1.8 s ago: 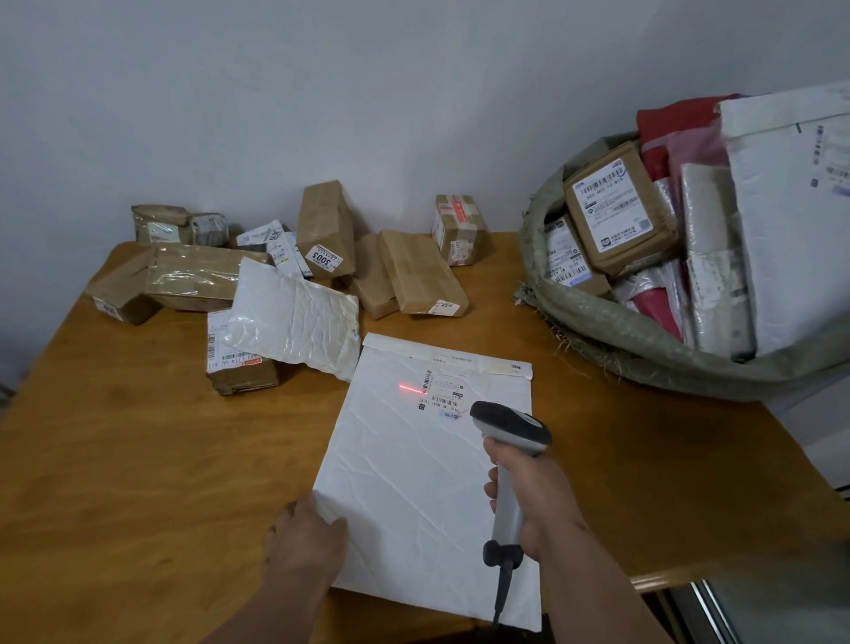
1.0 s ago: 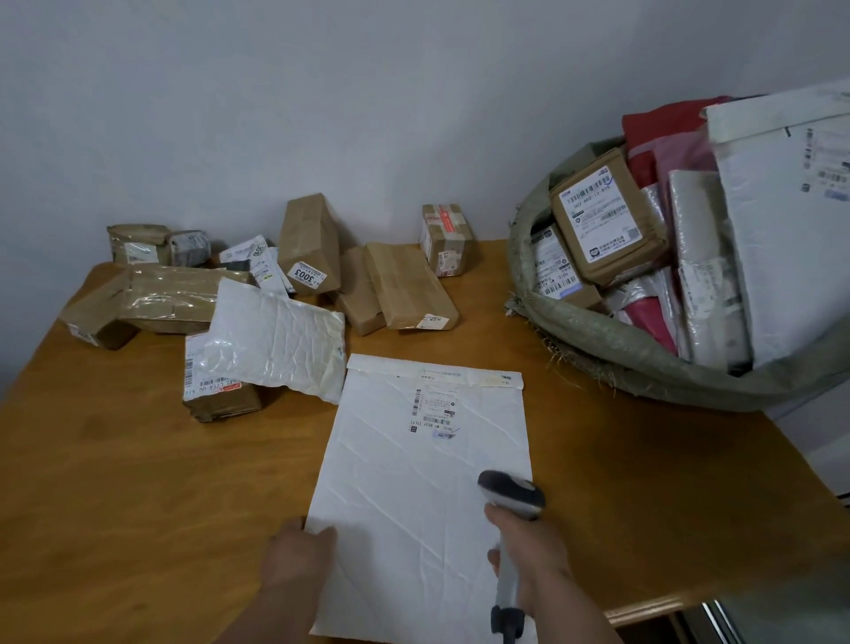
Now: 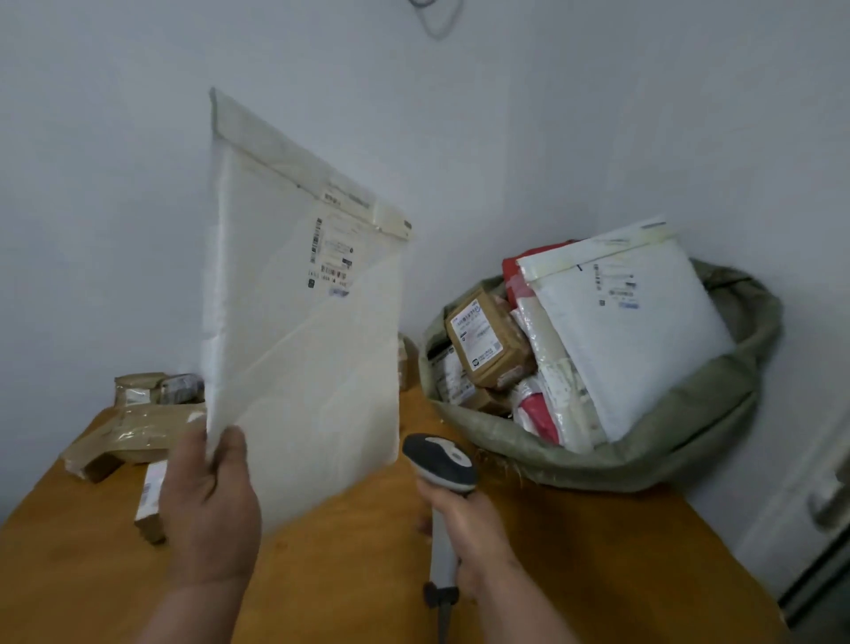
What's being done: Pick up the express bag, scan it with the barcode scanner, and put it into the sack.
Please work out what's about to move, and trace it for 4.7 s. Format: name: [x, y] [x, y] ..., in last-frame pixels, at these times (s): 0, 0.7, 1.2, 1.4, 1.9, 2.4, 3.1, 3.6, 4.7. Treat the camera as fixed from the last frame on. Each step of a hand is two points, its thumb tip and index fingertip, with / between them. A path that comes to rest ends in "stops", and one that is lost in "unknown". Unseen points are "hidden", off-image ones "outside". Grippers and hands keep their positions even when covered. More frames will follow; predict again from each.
gray and black barcode scanner: [442, 483] [690, 418] [711, 406] [703, 408] [737, 355] [681, 338] [515, 375] [304, 452] [261, 430]
large white padded envelope: [305, 319] [606, 210] [668, 300] [679, 292] [660, 271] [647, 282] [457, 287] stops
left hand: [234, 422]/[247, 416] [545, 318]/[542, 300] [585, 378]/[583, 368] [588, 370]/[585, 363] [591, 365]/[593, 359] [549, 360]/[535, 359] [435, 406]/[425, 393] [216, 507]/[211, 504] [202, 443]/[203, 455]
right hand: [414, 479]/[426, 474] [650, 412]/[662, 422] [681, 395]/[680, 411] [673, 395]/[672, 413] [714, 349]/[712, 362] [653, 336]/[673, 338] [494, 384]/[499, 383] [272, 463]/[291, 463] [233, 435]/[248, 433]

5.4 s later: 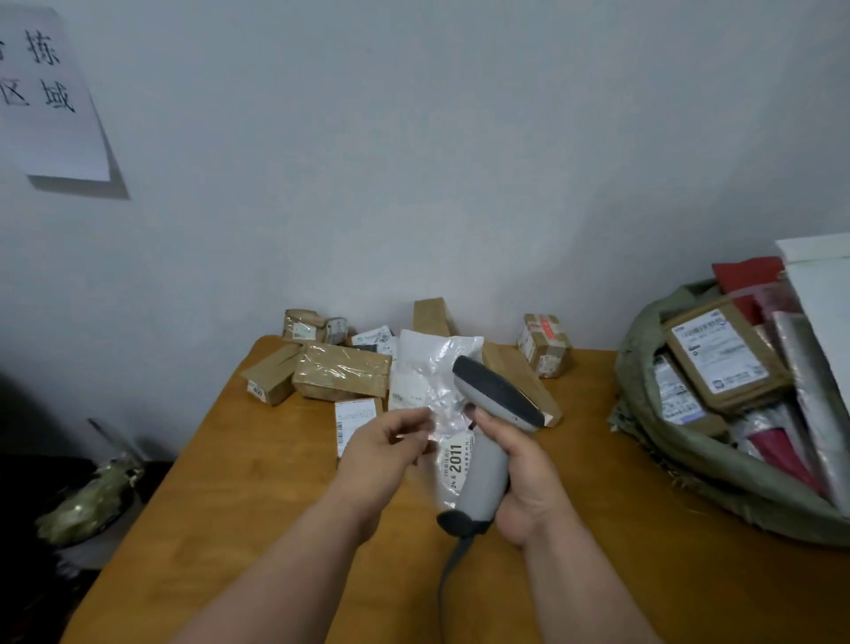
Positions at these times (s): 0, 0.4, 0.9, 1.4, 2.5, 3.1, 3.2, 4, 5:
gray and black barcode scanner: [491, 425] [524, 430] [523, 435] [490, 448] [547, 441] outside outside [792, 402] [826, 395]
small white plastic mailer: [436, 405] [429, 435] [388, 404] [387, 405] [451, 391] [735, 347] [757, 364] [764, 376] [764, 376]
left hand: [421, 430]/[426, 405] [400, 454]/[393, 448] [367, 449]/[365, 429] [370, 445]/[369, 431] [429, 424]/[429, 412] [699, 391]/[705, 373] [717, 395]/[726, 380] [675, 398]/[672, 388] [708, 372]/[700, 343]
right hand: [464, 417]/[451, 414] [496, 425]/[473, 422] [490, 441]/[494, 441] [463, 461]/[461, 444] [514, 443]/[526, 431] [815, 435]/[828, 426] [844, 438]/outside [761, 398]/[772, 385] [804, 400]/[792, 386]

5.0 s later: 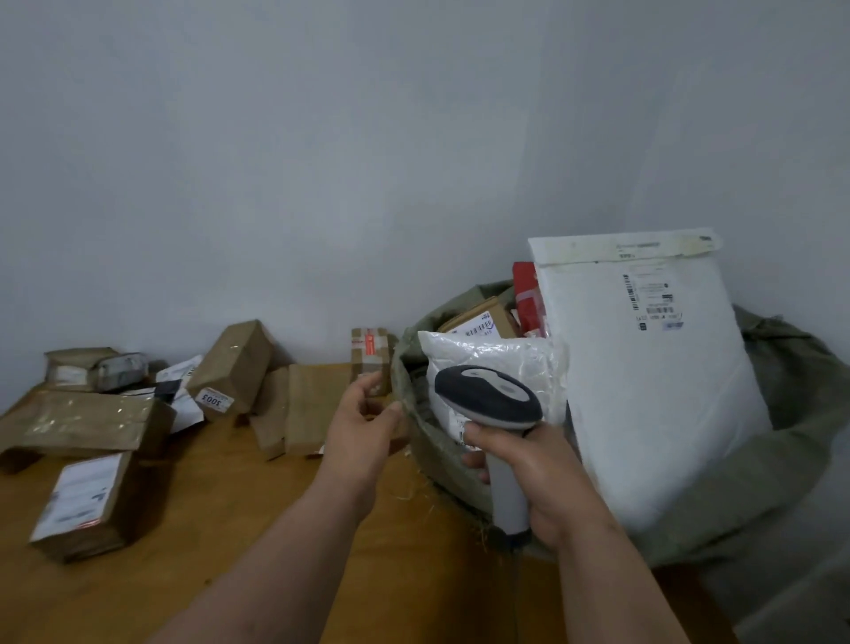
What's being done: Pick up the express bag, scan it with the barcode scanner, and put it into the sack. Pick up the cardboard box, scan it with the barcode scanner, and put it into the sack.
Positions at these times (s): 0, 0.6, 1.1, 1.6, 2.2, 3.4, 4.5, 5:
gray and black barcode scanner: [491, 420] [226, 459] [122, 482] [118, 493] [107, 476] outside [638, 455] [817, 510]
small cardboard box with red-marked label: [86, 505] [86, 505] [86, 505] [97, 502] [28, 487] outside [524, 340] [701, 400]
left hand: [400, 400]/[389, 368] [143, 482]/[127, 459] [27, 515]/[7, 507] [53, 517]/[67, 519] outside outside [516, 393]/[467, 332] [698, 441]/[649, 361]
right hand: [461, 430]/[470, 410] [186, 476]/[210, 455] [85, 493]/[106, 487] [84, 501]/[97, 500] [68, 498]/[84, 491] outside [597, 453]/[617, 451] [758, 488]/[784, 496]

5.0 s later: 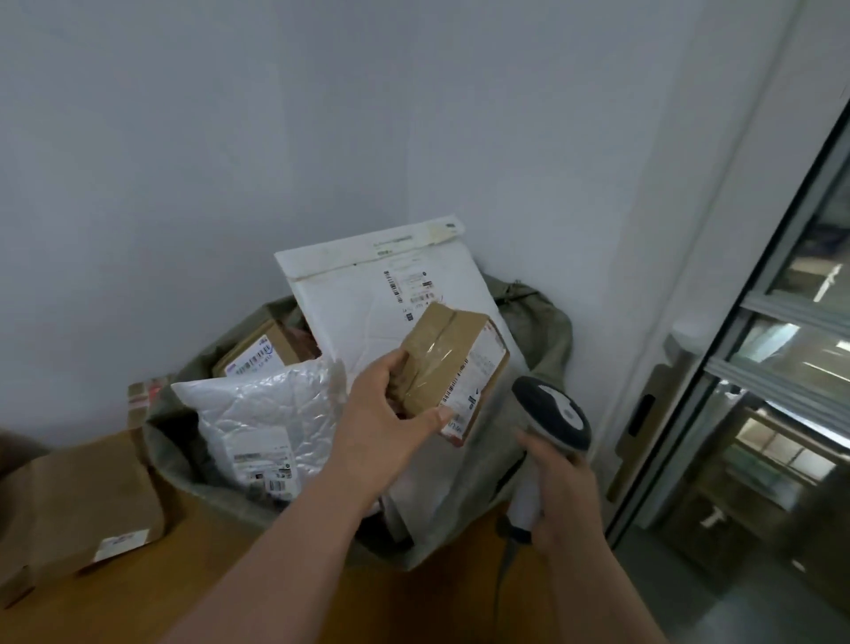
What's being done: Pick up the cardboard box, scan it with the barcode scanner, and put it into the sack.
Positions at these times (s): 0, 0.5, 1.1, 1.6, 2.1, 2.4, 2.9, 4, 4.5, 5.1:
gray and black barcode scanner: [546, 433] [556, 373] [561, 376] [615, 302] [580, 304] [518, 305] [171, 510] outside outside outside
small cardboard box with red-marked label: [449, 372] [504, 340] [509, 334] [534, 331] [517, 366] [517, 366] [517, 366] hidden hidden hidden
left hand: [450, 410]/[406, 348] [497, 348]/[474, 326] [495, 339]/[463, 326] [533, 353]/[506, 333] [495, 329]/[480, 314] [413, 338]/[408, 324] [4, 558]/[17, 533] outside outside outside
right hand: [506, 431]/[529, 428] [537, 364]/[527, 373] [548, 364]/[537, 376] [600, 296]/[587, 293] [562, 299]/[579, 291] [489, 310]/[501, 301] [97, 547]/[147, 500] outside outside outside

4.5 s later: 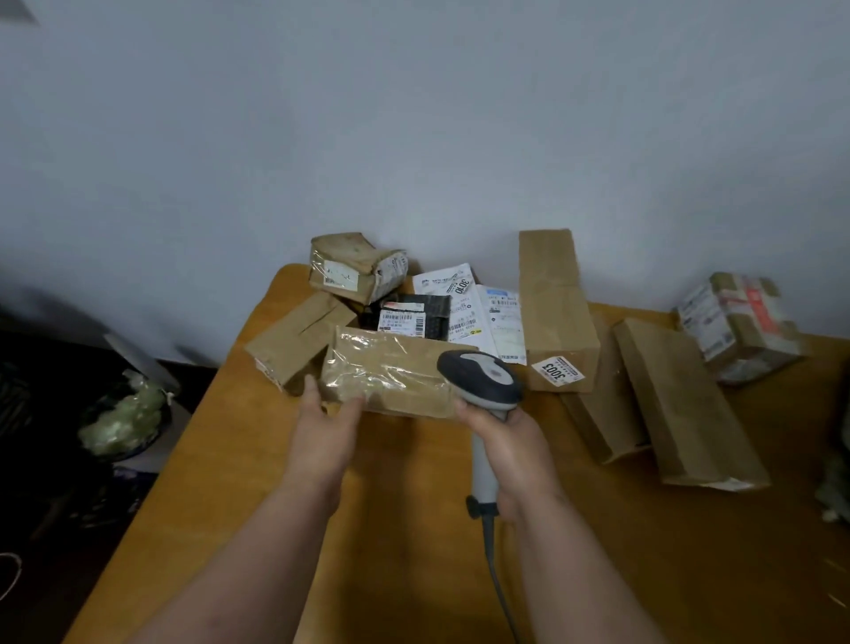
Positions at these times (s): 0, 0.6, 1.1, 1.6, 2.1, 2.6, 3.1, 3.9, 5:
gray and black barcode scanner: [482, 398] [594, 488] outside outside outside outside hidden hidden hidden
long taped cardboard box with blue-marked label: [392, 373] [437, 477] [503, 562] outside outside outside hidden hidden hidden
left hand: [358, 384]/[307, 367] [321, 464]/[336, 476] outside/[348, 557] outside unknown
right hand: [451, 395]/[464, 390] [552, 469]/[560, 467] [724, 622]/[712, 592] outside outside outside unknown

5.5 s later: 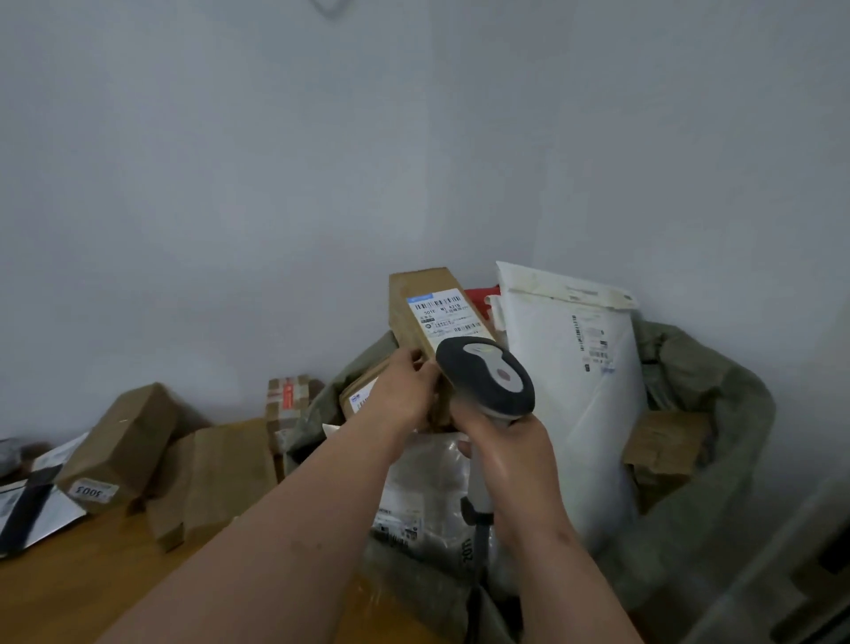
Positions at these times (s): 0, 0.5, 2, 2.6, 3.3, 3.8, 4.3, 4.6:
gray and black barcode scanner: [485, 396] [452, 394] [403, 352] [455, 339] [454, 337] [418, 355] [402, 361] [388, 366]
long taped cardboard box with blue-marked label: [441, 332] [405, 338] [437, 321] [464, 328] [451, 329] [425, 338] [426, 333] [412, 338]
green woven sack: [558, 558] [558, 558] [509, 536] [439, 549] [421, 549] [400, 564] [374, 548] [363, 550]
left hand: [442, 353]/[435, 350] [347, 365]/[346, 356] [299, 379]/[306, 398] [310, 387]/[315, 392] [290, 457]/[285, 463] [303, 449]/[320, 505] [285, 444]/[290, 459] [291, 483]/[301, 506]
right hand: [449, 394]/[476, 370] [412, 397]/[434, 389] [382, 364]/[411, 331] [430, 344]/[462, 326] [430, 345]/[451, 335] [394, 366]/[419, 362] [378, 372]/[407, 349] [365, 378]/[393, 357]

